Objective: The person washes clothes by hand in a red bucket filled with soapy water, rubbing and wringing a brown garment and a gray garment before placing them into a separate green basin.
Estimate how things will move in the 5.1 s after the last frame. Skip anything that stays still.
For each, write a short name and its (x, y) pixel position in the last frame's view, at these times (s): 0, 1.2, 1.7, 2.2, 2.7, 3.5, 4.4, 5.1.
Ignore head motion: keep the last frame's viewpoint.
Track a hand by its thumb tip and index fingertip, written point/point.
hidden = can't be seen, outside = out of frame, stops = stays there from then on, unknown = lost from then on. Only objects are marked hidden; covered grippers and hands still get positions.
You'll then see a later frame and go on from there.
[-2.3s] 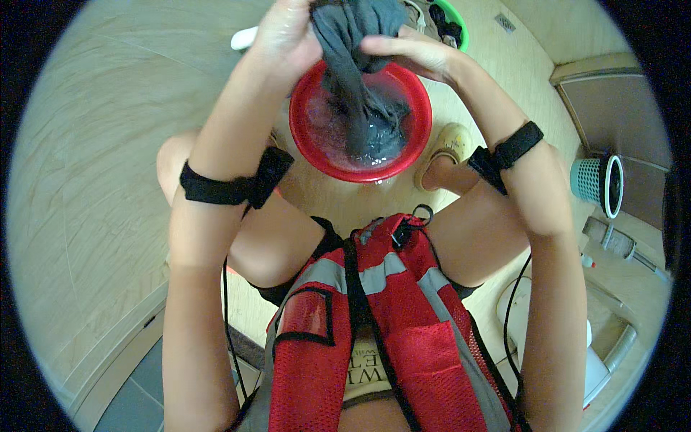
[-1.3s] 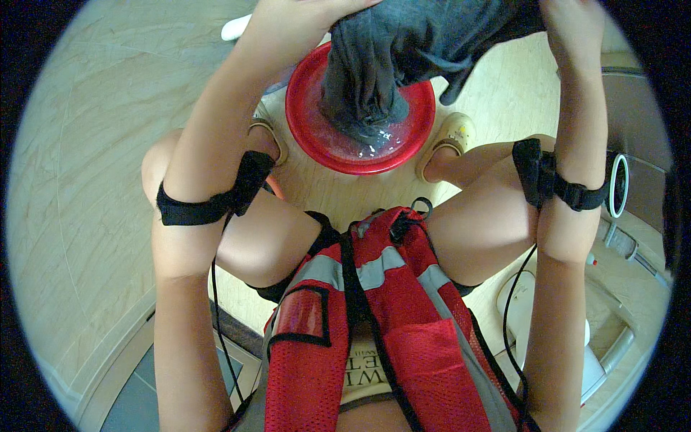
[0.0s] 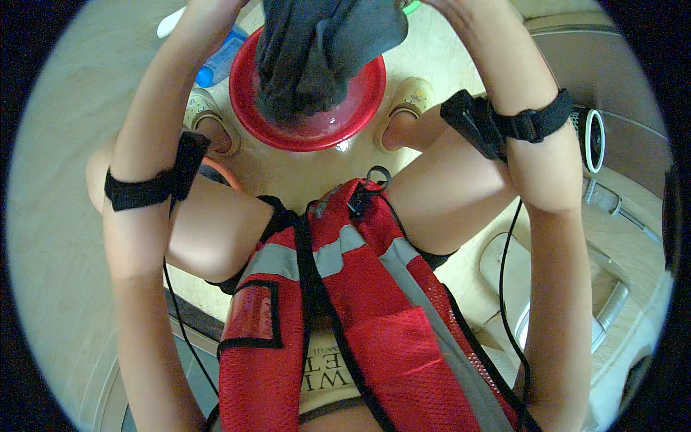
dark gray garment: (313, 49) (320, 70) (339, 30) (334, 44) (303, 62) (305, 62) (340, 10) (286, 52)
left hand: outside outside (321, 19)/(330, 9) (312, 32)/(323, 26) (318, 1)/(326, 9) outside (289, 77)/(292, 54) (259, 19)/(267, 3)

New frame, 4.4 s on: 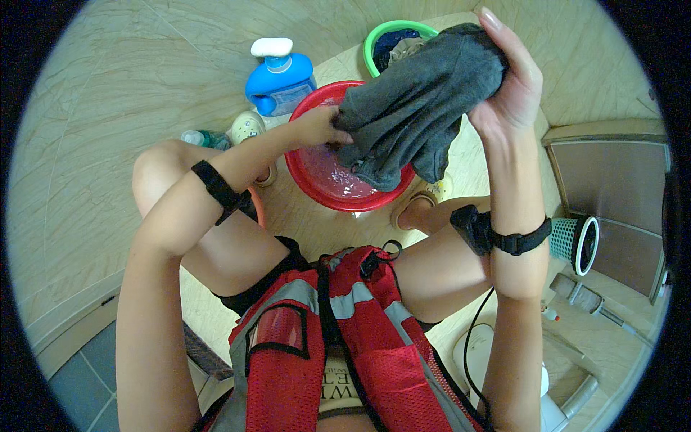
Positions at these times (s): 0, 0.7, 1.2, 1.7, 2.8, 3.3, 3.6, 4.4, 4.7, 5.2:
dark gray garment: (412, 106) (358, 121) (358, 132) (371, 113) (343, 120) (363, 124) (394, 99) (366, 106) (362, 110) (386, 101)
left hand: (346, 140)/(353, 120) (348, 84)/(357, 73) (369, 95)/(374, 88) (326, 109)/(339, 71) (354, 60)/(359, 67) (362, 94)/(365, 91) (348, 129)/(363, 95) (332, 32)/(336, 31) (376, 66)/(379, 61) (371, 42)/(385, 62)
right hand: (494, 20)/(474, 23) (398, 117)/(418, 125) (357, 117)/(378, 80) (409, 98)/(423, 75) (375, 110)/(381, 79) (363, 94)/(363, 95) (441, 49)/(423, 44) (398, 112)/(400, 111) (362, 102)/(367, 96) (407, 23)/(404, 46)

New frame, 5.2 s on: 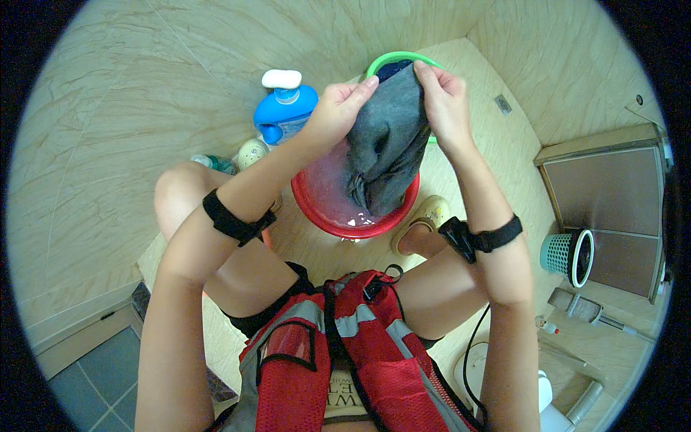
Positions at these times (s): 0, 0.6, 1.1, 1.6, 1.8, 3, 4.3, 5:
dark gray garment: (389, 138) (387, 152) (406, 130) (395, 154) (384, 177) (362, 181) (397, 163) (406, 131)
left hand: (376, 83)/(388, 101) (393, 80)/(410, 92) (420, 73)/(417, 97) (406, 83)/(423, 95) (394, 82)/(411, 94) (394, 98)/(405, 110) (410, 96)/(418, 112) (405, 68)/(412, 99)
right hand: (409, 65)/(406, 86) (394, 66)/(398, 88) (475, 52)/(458, 64) (401, 53)/(402, 70) (379, 69)/(388, 86) (356, 108)/(373, 124) (406, 60)/(413, 84) (438, 59)/(448, 49)

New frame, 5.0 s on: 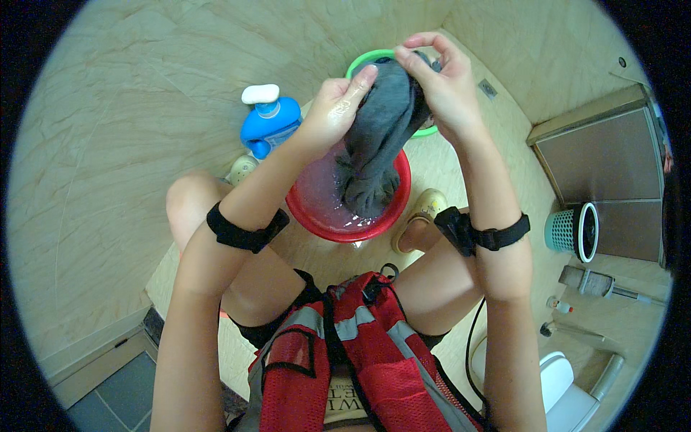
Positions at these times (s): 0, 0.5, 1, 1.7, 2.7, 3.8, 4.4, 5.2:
dark gray garment: (380, 130) (368, 190) (369, 136) (358, 142) (353, 126) (360, 150) (366, 107) (356, 158)
left hand: (369, 67)/(383, 97) (370, 85)/(392, 89) (348, 60)/(391, 76) (338, 62)/(354, 80) (305, 24)/(353, 33) (358, 79)/(381, 90) (323, 46)/(345, 40) (358, 75)/(378, 86)
right hand: (399, 52)/(409, 40) (321, 88)/(337, 79) (370, 58)/(370, 69) (343, 77)/(375, 104) (352, 109)/(347, 112) (358, 70)/(365, 88) (383, 87)/(371, 86) (338, 74)/(365, 98)

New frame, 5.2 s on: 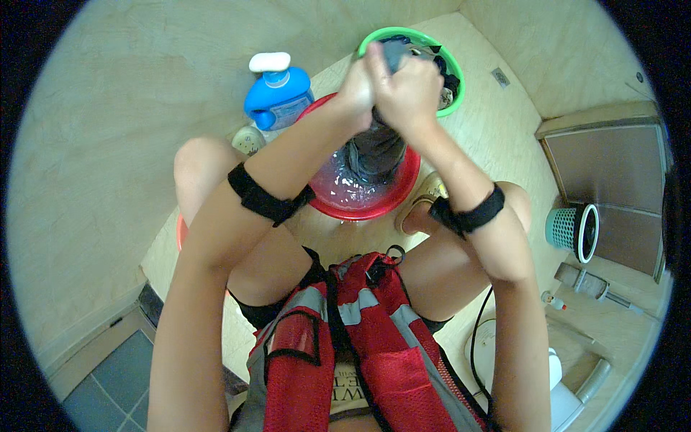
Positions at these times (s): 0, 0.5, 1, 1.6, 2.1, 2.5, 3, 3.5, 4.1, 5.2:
dark gray garment: (378, 135) (385, 117) (418, 104) (384, 142) (408, 110) (400, 98) (380, 96) (385, 125) (365, 94) (380, 113)
left hand: (387, 51)/(406, 65) (378, 34)/(402, 50) (422, 56)/(424, 66) (410, 73)/(427, 82) (427, 102)/(407, 78) (398, 53)/(415, 62) (371, 36)/(370, 53) (393, 63)/(408, 79) (353, 24)/(384, 30) (381, 59)/(399, 73)
right hand: (368, 48)/(391, 75) (389, 35)/(401, 64) (465, 13)/(455, 27) (381, 42)/(402, 65) (464, 24)/(449, 47) (426, 18)/(417, 46) (421, 27)/(417, 57) (396, 35)/(403, 66) (389, 97)/(382, 102) (397, 39)/(388, 71)

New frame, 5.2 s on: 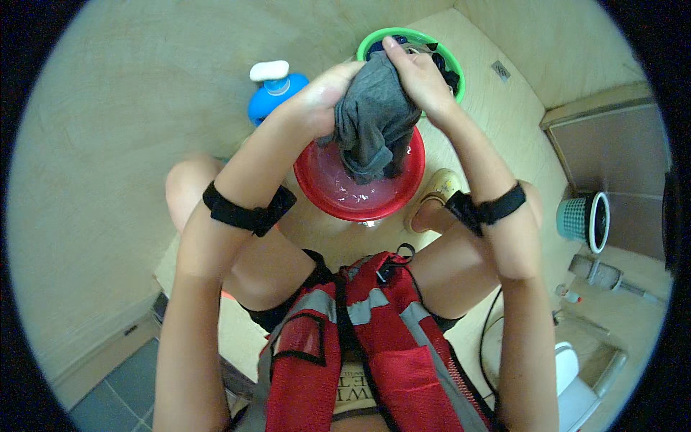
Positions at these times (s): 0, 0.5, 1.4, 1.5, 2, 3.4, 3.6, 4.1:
dark gray garment: (375, 117) (364, 100) (371, 125) (374, 118) (351, 115) (362, 117) (372, 107) (383, 96)
left hand: (369, 63)/(389, 75) (319, 22)/(359, 43) (359, 55)/(390, 63) (354, 49)/(391, 58) (324, 30)/(357, 53) (354, 50)/(383, 62) (343, 30)/(381, 55) (370, 90)/(368, 74)
right hand: (383, 41)/(378, 73) (371, 101)/(368, 89) (359, 52)/(389, 75) (374, 47)/(382, 77) (362, 108)/(352, 98) (361, 67)/(377, 80) (378, 56)/(379, 73) (412, 54)/(403, 50)

